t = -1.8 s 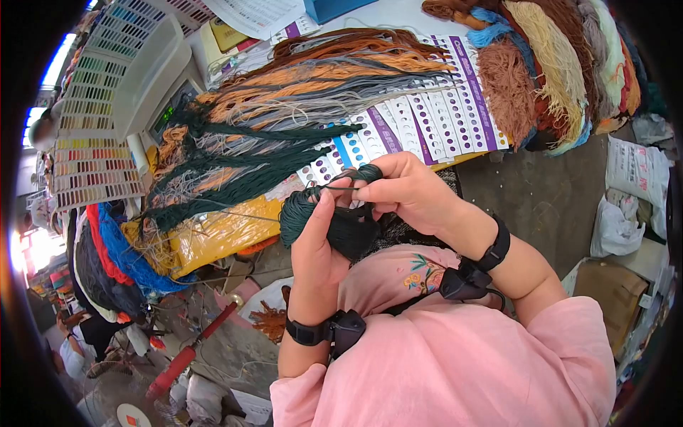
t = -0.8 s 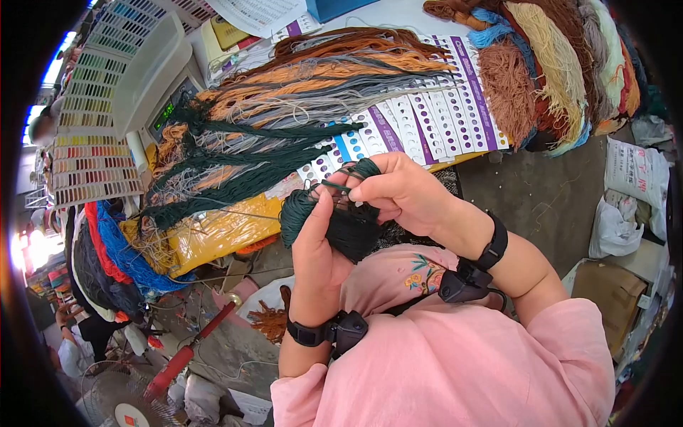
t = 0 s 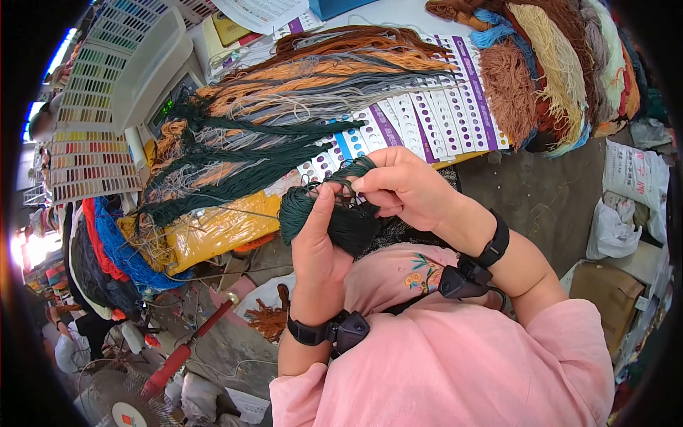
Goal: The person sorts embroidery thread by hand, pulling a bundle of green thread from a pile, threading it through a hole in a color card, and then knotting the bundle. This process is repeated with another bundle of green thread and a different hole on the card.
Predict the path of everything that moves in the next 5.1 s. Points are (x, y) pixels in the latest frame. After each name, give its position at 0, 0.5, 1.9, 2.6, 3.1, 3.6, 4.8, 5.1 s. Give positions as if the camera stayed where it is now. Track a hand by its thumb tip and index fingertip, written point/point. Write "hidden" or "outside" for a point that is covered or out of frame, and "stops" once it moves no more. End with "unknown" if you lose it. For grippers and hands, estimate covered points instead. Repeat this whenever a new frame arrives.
large dark green thread skein: (326, 219) (325, 220) (213, 281) (349, 126) (343, 123) (331, 132) (244, 187) (330, 134)
small dark green thread bundle: hidden hidden (559, 65) (457, 72) (450, 71) (448, 71) (290, 137) (280, 137)
white and purple punched thread card: (374, 131) (374, 131) (374, 131) (409, 118) (401, 124) (396, 125) (393, 144) (396, 144)
left hand: (318, 191)/(334, 187) (315, 190)/(330, 184) (160, 300)/(163, 293) (391, 116)/(389, 124) (384, 113)/(389, 117) (355, 112)/(353, 114) (212, 142)/(205, 132) (360, 121)/(361, 124)

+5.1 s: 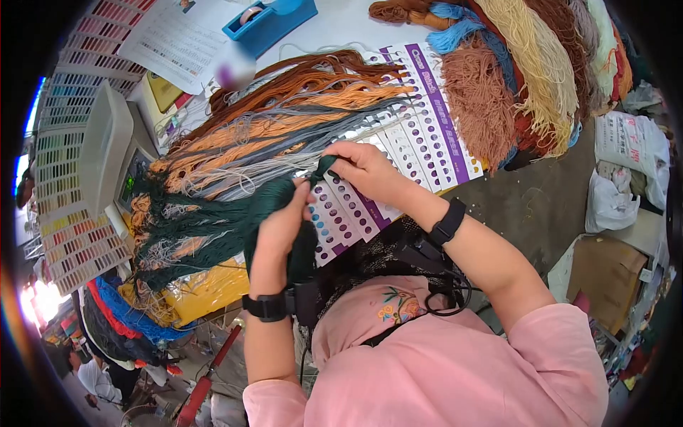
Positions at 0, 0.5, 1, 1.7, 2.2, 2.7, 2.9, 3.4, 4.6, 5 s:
large dark green thread skein: (277, 208) (186, 302) (274, 309) (277, 346) (277, 357) (283, 369) (291, 378) (309, 384) (315, 366) (310, 366)
small dark green thread bundle: (235, 210) (234, 207) (228, 193) stops
white and purple punched thread card: (347, 208) (339, 208) (343, 193) stops
left hand: (305, 187)/(309, 186) (113, 279)/(120, 269) (254, 296)/(296, 257) (274, 328)/(298, 312) (283, 347)/(303, 330) (275, 354)/(303, 339) (288, 369)/(310, 338) (311, 369)/(321, 360) (289, 367)/(326, 313) (273, 359)/(323, 333)
right hand: (332, 173)/(326, 166) (322, 189)/(315, 167) (290, 295)/(290, 297) (315, 334)/(307, 336) (307, 358)/(298, 350) (321, 364)/(312, 363) (312, 374)/(304, 366) (343, 375)/(333, 372) (332, 354)/(331, 351) (348, 339)/(339, 339)

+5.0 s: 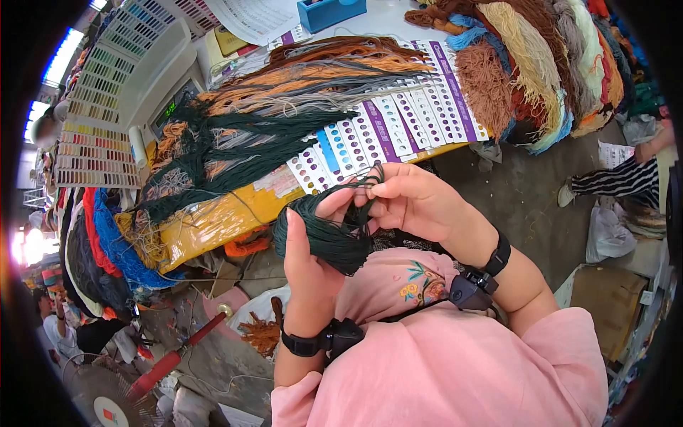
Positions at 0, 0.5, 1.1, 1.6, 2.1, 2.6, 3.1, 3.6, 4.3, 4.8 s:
left hand: (283, 212)/(348, 188) (290, 211)/(359, 186) (299, 213)/(337, 193) (291, 210)/(344, 184) (324, 209)/(337, 192) (297, 208)/(339, 188) (311, 209)/(344, 190) (320, 212)/(340, 196) (333, 208)/(342, 194) (330, 207)/(340, 197)
right hand: (374, 188)/(365, 189) (364, 226)/(365, 233) (370, 204)/(362, 202) (345, 215)/(347, 221) (353, 209)/(345, 213) (365, 202)/(353, 202) (358, 216)/(346, 216) (363, 198)/(350, 201) (355, 216)/(357, 215) (364, 200)/(385, 207)

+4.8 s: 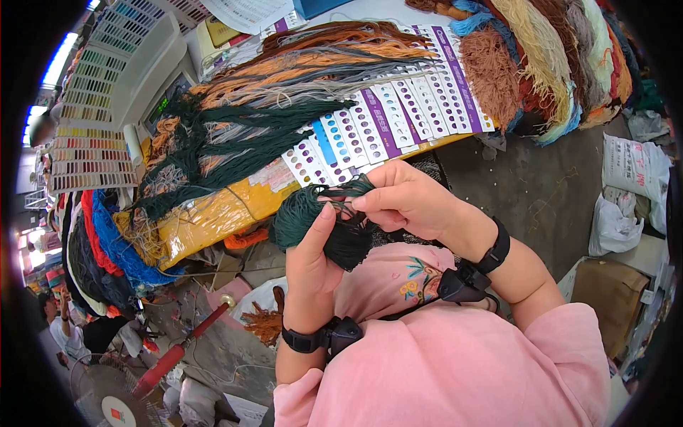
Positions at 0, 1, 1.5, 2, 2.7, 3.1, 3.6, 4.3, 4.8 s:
large dark green thread skein: (318, 222) (276, 210) (211, 268) (334, 105) (330, 103) (320, 103) (329, 103) (315, 125) (314, 110)
small dark green thread bundle: hidden (422, 146) (543, 59) (449, 63) (442, 65) (436, 68) (422, 71) (391, 87) (276, 106)
white and purple punched thread card: (386, 121) (386, 121) (386, 121) (400, 111) (383, 108) (392, 106) (396, 112) (408, 109) (400, 111)
left hand: (323, 210)/(334, 199) (211, 197)/(201, 208) (142, 269)/(139, 259) (379, 94)/(381, 97) (371, 92)/(375, 97) (339, 83)/(340, 89) (339, 85)/(353, 77) (306, 78)/(315, 87) (339, 94)/(342, 90)
right hand: (360, 202)/(383, 210) (516, 103)/(492, 102) unknown

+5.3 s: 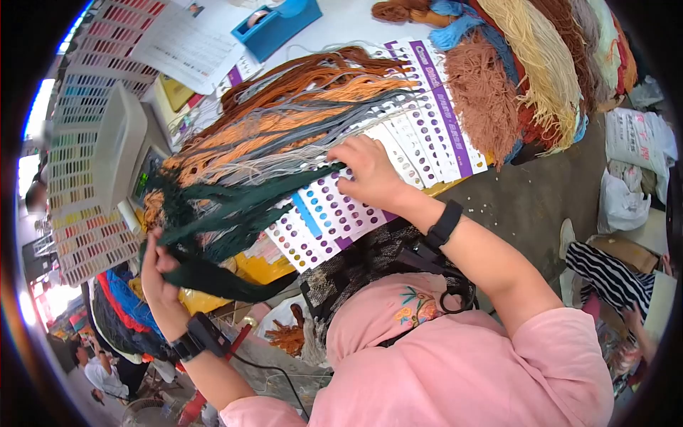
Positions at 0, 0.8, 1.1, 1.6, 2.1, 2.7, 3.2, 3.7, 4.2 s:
large dark green thread skein: (208, 275) (267, 238) (267, 241) (282, 246) (245, 337) (292, 348) (299, 354) stops
white and purple punched thread card: (347, 205) (334, 215) (334, 216) (340, 211) (332, 223) (346, 225) stops
white and purple punched thread card: (368, 199) (360, 196) (358, 198) (361, 197) (352, 202) (365, 217) stops
white and blue punched thread card: (314, 212) (316, 210) (315, 214) (326, 215) (317, 228) (319, 246) stops
left hand: (151, 237)/(158, 232) (295, 219)/(300, 216) (293, 221)/(298, 221) (318, 234)/(320, 237) (221, 326)/(234, 322) (304, 342)/(315, 316) (319, 344)/(321, 331) (316, 341)/(316, 324) (298, 342)/(323, 316)
right hand: (345, 178)/(335, 158) (360, 238)/(331, 208) (359, 238)/(334, 210) (365, 236)/(338, 214) (343, 243)/(330, 227) (326, 341)/(319, 344) (336, 349)/(331, 352) (341, 340)/(338, 343) (339, 334)/(337, 336)

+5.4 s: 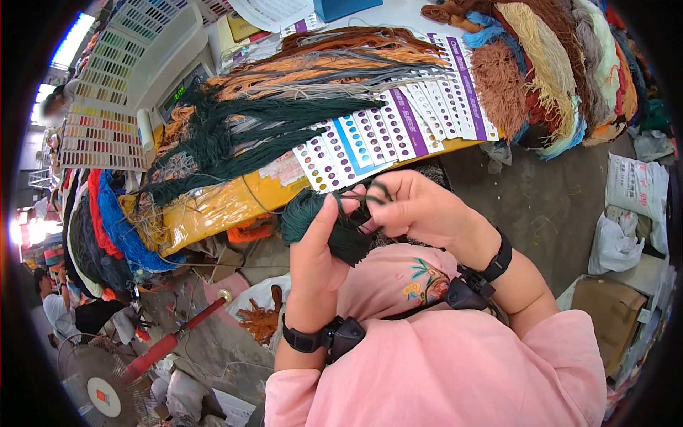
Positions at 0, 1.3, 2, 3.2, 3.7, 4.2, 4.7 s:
left hand: (322, 201)/(348, 199) (304, 202)/(350, 186) (300, 205)/(349, 179) (329, 205)/(342, 193) (312, 205)/(354, 196) (312, 211)/(353, 182) (333, 208)/(351, 183)
right hand: (378, 204)/(364, 206) (370, 190)/(361, 196) (377, 191)/(375, 194) (361, 203)/(354, 201) (375, 206)/(363, 205) (362, 204)/(362, 211) (361, 210)/(364, 212)

